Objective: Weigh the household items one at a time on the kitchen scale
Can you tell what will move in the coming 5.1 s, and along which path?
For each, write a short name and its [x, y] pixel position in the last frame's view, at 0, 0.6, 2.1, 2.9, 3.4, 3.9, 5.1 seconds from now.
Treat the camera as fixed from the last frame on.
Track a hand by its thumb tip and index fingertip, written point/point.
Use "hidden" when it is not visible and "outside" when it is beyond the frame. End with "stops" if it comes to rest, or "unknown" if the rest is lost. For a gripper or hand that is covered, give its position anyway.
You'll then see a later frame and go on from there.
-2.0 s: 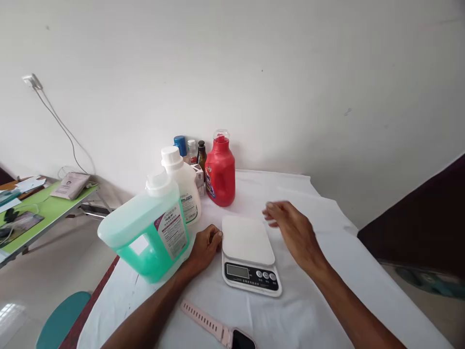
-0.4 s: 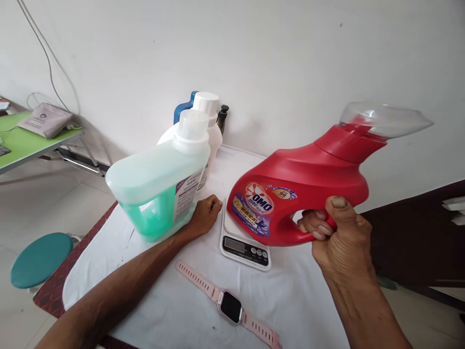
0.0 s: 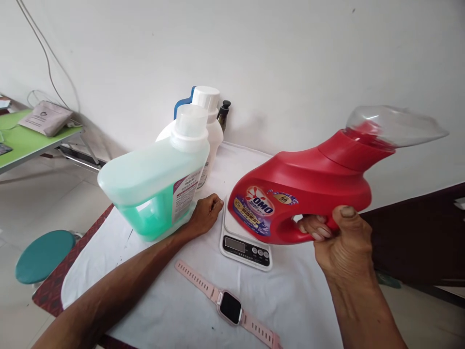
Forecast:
red OMO detergent bottle: [305, 187] [302, 188] [298, 189] [321, 154] [317, 146] [313, 140] [327, 127]
right hand: [332, 204]/[334, 231] [295, 230]/[290, 246] [353, 199]/[336, 227] [352, 148]/[339, 166] unknown

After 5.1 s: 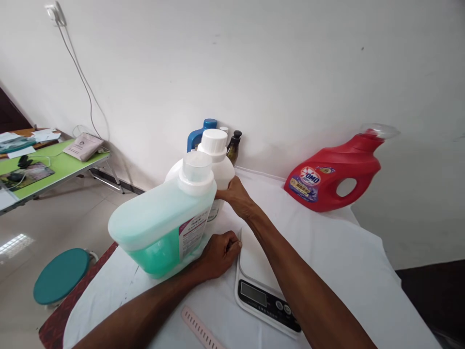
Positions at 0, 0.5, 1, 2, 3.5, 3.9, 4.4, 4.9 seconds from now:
white detergent bottle: [217, 170] [258, 173] [361, 218] [335, 235] [346, 243] [388, 249] [339, 181] [313, 170]
left hand: [241, 242]/[234, 251] [241, 243]/[233, 251] [236, 237]/[233, 250] [237, 237]/[231, 249] [286, 231]/[263, 214] [335, 215]/[285, 219] [322, 163]/[293, 172] [307, 188]/[273, 165]
right hand: [204, 193]/[203, 173] [247, 186]/[256, 182] [332, 235]/[382, 195] outside/[371, 247] [350, 280]/[324, 289] [368, 286]/[333, 294] [363, 282]/[329, 291] [354, 278]/[325, 289]

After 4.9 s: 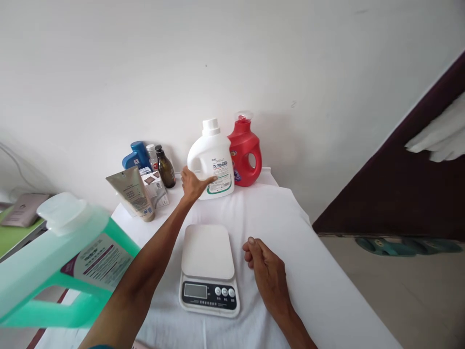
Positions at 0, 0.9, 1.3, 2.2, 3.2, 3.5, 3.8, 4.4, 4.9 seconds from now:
white detergent bottle: [213, 163] [208, 150] stops
translucent jug of green liquid: [65, 267] [65, 267] [65, 267] [145, 224] [203, 215] [201, 215] stops
left hand: [218, 177]/[193, 167] [202, 186]/[178, 169] unknown
right hand: [251, 238]/[245, 256] [244, 241]/[243, 254] [242, 245]/[242, 255] [243, 241]/[242, 257] [245, 239]/[242, 256] [245, 239]/[242, 255] [245, 238]/[242, 254] [235, 242]/[240, 207] [201, 229]/[209, 208]

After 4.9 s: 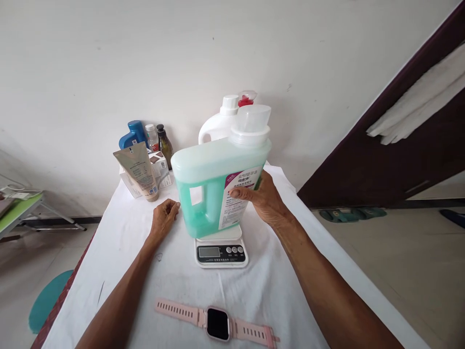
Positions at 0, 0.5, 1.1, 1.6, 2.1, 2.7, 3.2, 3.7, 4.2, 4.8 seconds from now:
translucent jug of green liquid: [218, 182] [219, 182] [278, 159] [263, 154] [259, 153] stops
beige squeeze tube: [138, 171] [138, 171] [138, 171] [138, 171] [138, 171] [140, 174] [148, 181] [212, 193] [217, 188] [215, 188]
left hand: [178, 205]/[177, 212] [178, 205]/[176, 214] [179, 205]/[177, 213] [179, 205]/[178, 212] [178, 206]/[176, 210] [129, 171]/[121, 168] [134, 163]/[133, 179] [198, 176]/[198, 192] [215, 184]/[213, 186] [179, 213]/[179, 217]
right hand: [228, 191]/[229, 175] [222, 189]/[226, 174] [270, 161]/[285, 152] [252, 155]/[269, 146] [257, 198]/[266, 201] [252, 215]/[251, 219] [248, 218]/[249, 224] [252, 214]/[250, 222] stops

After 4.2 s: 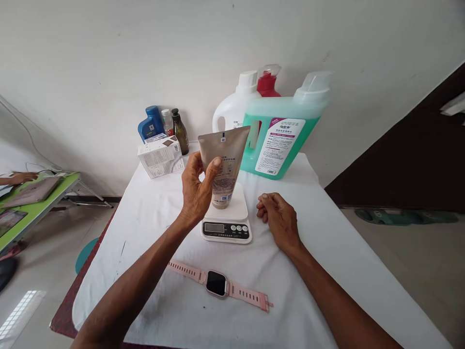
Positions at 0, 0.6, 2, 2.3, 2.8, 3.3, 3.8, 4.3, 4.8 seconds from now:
beige squeeze tube: [224, 165] [225, 169] hidden [229, 133] stops
large white printed carton: [161, 158] [161, 158] [161, 158] [161, 158] [161, 158] [164, 159] [188, 161] [225, 182] [228, 183]
left hand: [218, 156]/[217, 160] [189, 190]/[189, 195] unknown

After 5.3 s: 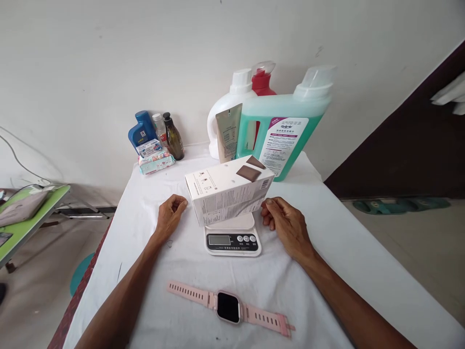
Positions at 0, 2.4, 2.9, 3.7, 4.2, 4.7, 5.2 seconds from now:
large white printed carton: [230, 190] hidden [295, 185] stops
small white and blue box: [150, 148] [150, 148] [159, 155] [188, 176] [217, 209] stops
left hand: [185, 204]/[185, 207] [163, 184]/[156, 182] unknown

